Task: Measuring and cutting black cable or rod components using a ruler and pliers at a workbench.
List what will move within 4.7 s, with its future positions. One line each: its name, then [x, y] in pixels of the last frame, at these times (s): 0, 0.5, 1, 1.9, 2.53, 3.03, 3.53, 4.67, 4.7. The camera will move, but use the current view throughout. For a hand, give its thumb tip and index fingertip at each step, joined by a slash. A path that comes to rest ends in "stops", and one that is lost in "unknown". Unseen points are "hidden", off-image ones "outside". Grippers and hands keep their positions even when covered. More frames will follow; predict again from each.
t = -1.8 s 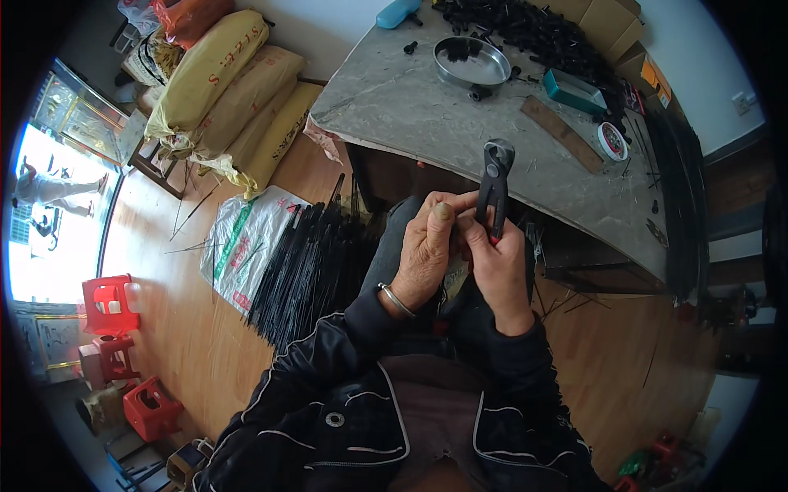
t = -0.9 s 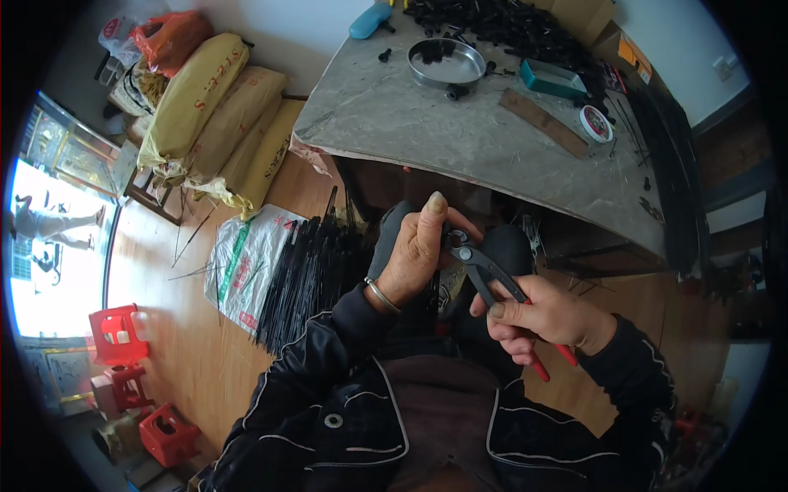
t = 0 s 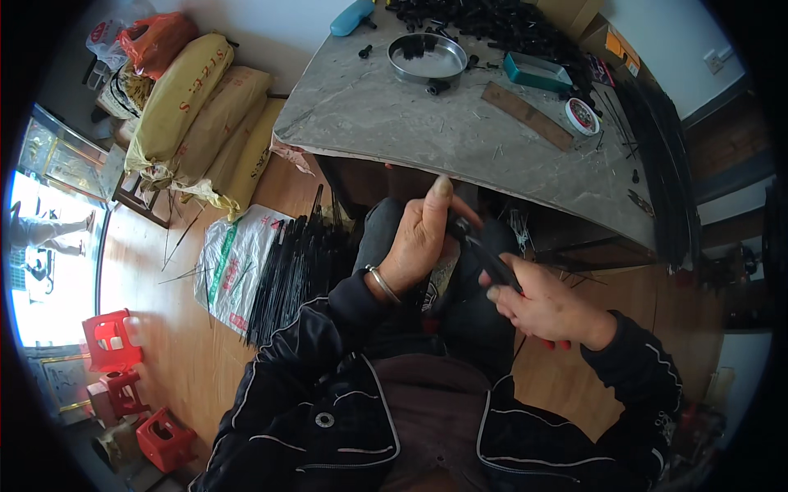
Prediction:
red-handled end-cutting pliers: [506, 280] [545, 158] [542, 166] stops
bundle of black umbrella ribs with hub: [448, 244] [224, 210] [296, 262] [319, 262] hidden hidden hidden hidden hidden
bundle of black umbrella ribs: hidden hidden hidden [670, 144] [667, 41] outside outside [584, 49] [580, 46]
single black umbrella rib: hidden hidden hidden hidden hidden hidden [659, 120] [639, 122] [635, 102]
left hand: [444, 176]/[478, 222] [165, 121]/[197, 136] [311, 251]/[287, 241] [321, 239]/[299, 221] [436, 228]/[442, 234] [583, 14]/[584, 30] outside [598, 56]/[600, 52] [599, 57]/[600, 52]
right hand: [492, 301]/[484, 290] [544, 164]/[556, 149] [614, 159]/[619, 151] [674, 160]/[680, 163] [695, 95]/[702, 105] [567, 131]/[567, 130] [495, 118]/[486, 132] [642, 144]/[637, 141] [641, 135]/[635, 131]

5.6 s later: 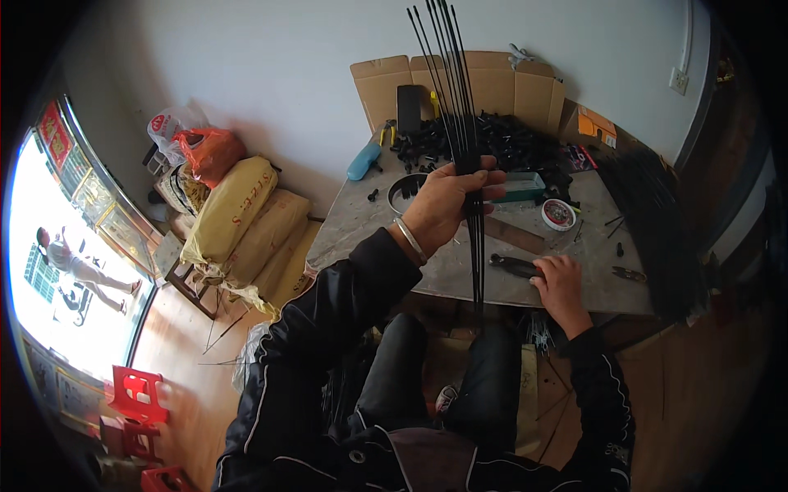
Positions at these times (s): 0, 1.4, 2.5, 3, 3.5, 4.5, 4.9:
red-handled end-cutting pliers: [534, 271] [566, 250] stops
bundle of black umbrella ribs: [468, 172] [497, 253] [500, 246] [502, 229] [500, 226] [504, 236] [508, 240]
thin metal wire: hidden hidden hidden hidden [526, 161] [536, 226] [534, 229]
left hand: [480, 169]/[489, 162] [495, 307]/[500, 298] [518, 247]/[533, 230] [515, 244]/[525, 226] [516, 238]/[525, 222] [520, 236]/[529, 235] [527, 249]/[534, 229]
right hand: [535, 282]/[537, 263] [502, 212]/[486, 210] [492, 255]/[490, 235] [509, 189]/[511, 187] [529, 148]/[526, 150] [550, 232]/[543, 219] [534, 239]/[544, 224]

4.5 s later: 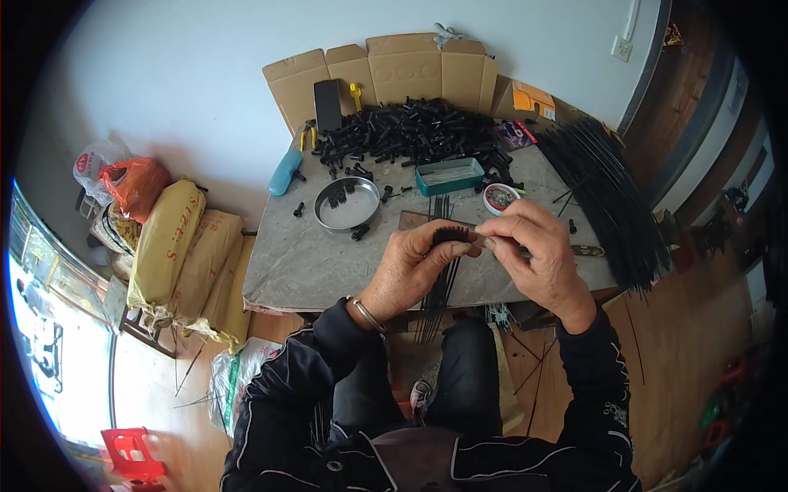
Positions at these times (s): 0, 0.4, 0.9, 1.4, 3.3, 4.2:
bundle of black umbrella ribs: [446, 248] [450, 253] [449, 252] [449, 254] hidden [439, 267]
left hand: [464, 247]/[473, 243] [473, 262]/[478, 235] [469, 273]/[480, 237] [469, 271]/[474, 246] [478, 317]/[474, 250] [456, 329]/[453, 270]
right hand: [498, 239]/[488, 228] [481, 249]/[490, 232] [463, 259]/[492, 234] [450, 242]/[463, 222] [481, 170]/[478, 172] [453, 176]/[454, 173]

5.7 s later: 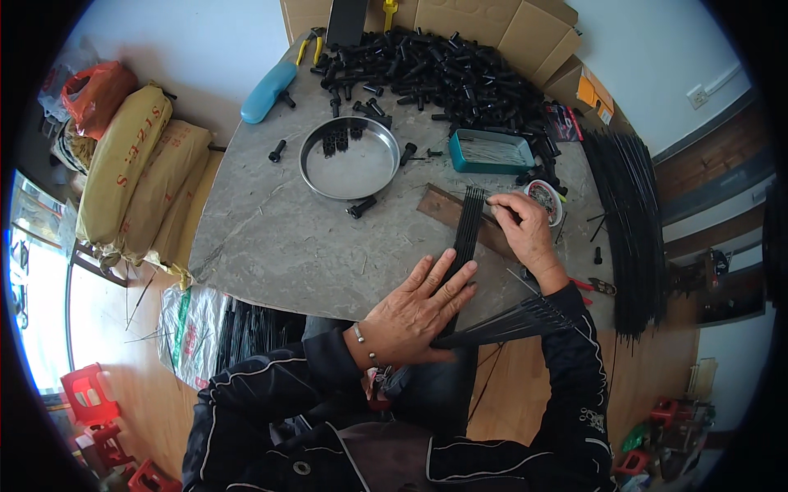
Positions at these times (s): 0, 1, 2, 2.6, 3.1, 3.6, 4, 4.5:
thin metal wire: hidden hidden [481, 144] [481, 206] [469, 204] [467, 201] stops
right hand: [500, 208]/[497, 200] [496, 207]/[494, 200] [489, 145]/[492, 142] [501, 206]/[494, 201] [496, 203]/[489, 200] [488, 196]/[489, 197] [488, 197]/[486, 196] [491, 183]/[480, 171]

